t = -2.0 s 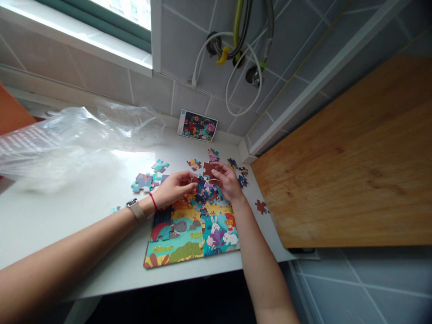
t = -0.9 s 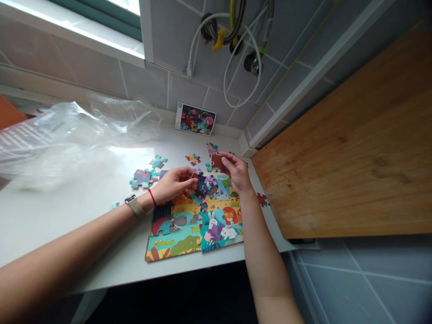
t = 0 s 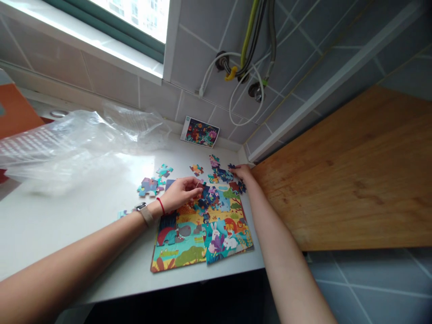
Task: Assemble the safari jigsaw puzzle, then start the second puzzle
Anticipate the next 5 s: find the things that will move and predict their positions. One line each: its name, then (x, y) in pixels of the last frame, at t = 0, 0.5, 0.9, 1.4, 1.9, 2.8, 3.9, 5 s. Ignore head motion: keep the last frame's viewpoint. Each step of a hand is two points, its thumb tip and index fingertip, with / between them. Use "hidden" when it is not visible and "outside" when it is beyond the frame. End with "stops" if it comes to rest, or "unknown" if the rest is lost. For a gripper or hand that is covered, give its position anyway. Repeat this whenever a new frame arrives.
dark blue puzzle piece: (221, 174) (214, 176) (213, 165) (222, 173) (222, 173) hidden hidden hidden
orange patterned puzzle piece: (197, 169) (197, 169) (197, 169) (197, 169) (197, 169) (197, 169) (203, 171) (204, 194)
left hand: (204, 190)/(201, 190) (204, 191)/(202, 190) (205, 191)/(201, 190) (204, 191)/(202, 190) (203, 197)/(205, 195) (203, 202)/(207, 199) (202, 196)/(206, 192) (206, 186)/(198, 182)
right hand: (228, 169)/(233, 168) (216, 175)/(215, 172) (218, 166)/(218, 161) (229, 174)/(230, 167) (227, 181)/(227, 172) (224, 170)/(224, 165) (199, 169)/(203, 166) (205, 197)/(208, 186)

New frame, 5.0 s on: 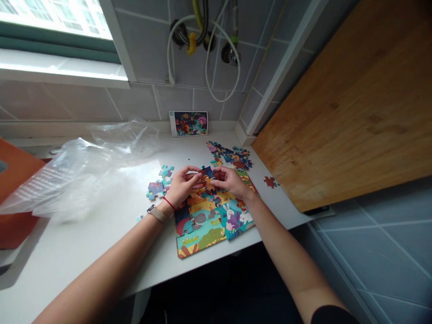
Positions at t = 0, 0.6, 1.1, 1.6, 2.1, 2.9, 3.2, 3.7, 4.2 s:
orange patterned puzzle piece: (207, 182) (214, 184) (211, 185) (206, 215) (209, 211) (204, 208) stops
navy patterned puzzle piece: (207, 171) (211, 173) (207, 173) (215, 184) (217, 182) (215, 182) (207, 185) (195, 179) (196, 184)
left hand: (205, 174)/(199, 172) (210, 178)/(201, 175) (210, 181)/(200, 173) (211, 209)/(205, 195) (213, 203)/(206, 188) (201, 182)/(197, 176) (208, 192)/(208, 180) (194, 178)/(194, 179) (196, 182)/(197, 181)
right hand: (210, 183)/(210, 173) (212, 186)/(210, 173) (217, 175)/(215, 171) (215, 188)/(213, 178) (215, 188)/(214, 175) (222, 174)/(222, 167) (212, 182)/(212, 176) (214, 190)/(208, 181) (217, 184)/(211, 180)

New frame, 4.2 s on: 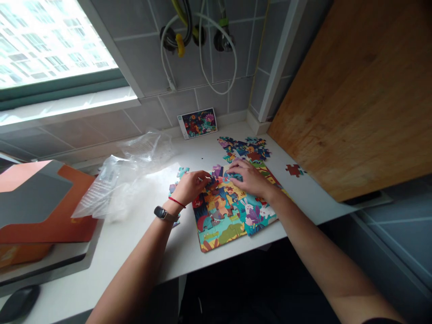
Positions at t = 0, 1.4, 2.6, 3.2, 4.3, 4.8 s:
left hand: (209, 180)/(211, 179) (205, 177)/(206, 177) (199, 176)/(205, 177) (200, 177)/(206, 179) (206, 176)/(209, 177) (208, 177)/(209, 176)
right hand: (231, 179)/(224, 176) (222, 217)/(213, 198) (218, 195)/(213, 187) (229, 179)/(224, 174) (232, 183)/(228, 178) (252, 160)/(252, 149)

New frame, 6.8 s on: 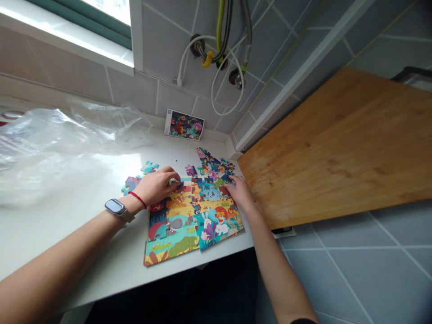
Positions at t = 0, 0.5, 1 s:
brown-backed puzzle piece: (227, 180) (229, 190) (228, 191)
right hand: (225, 186)/(227, 178) (227, 198)/(226, 183) (228, 198)/(226, 187)

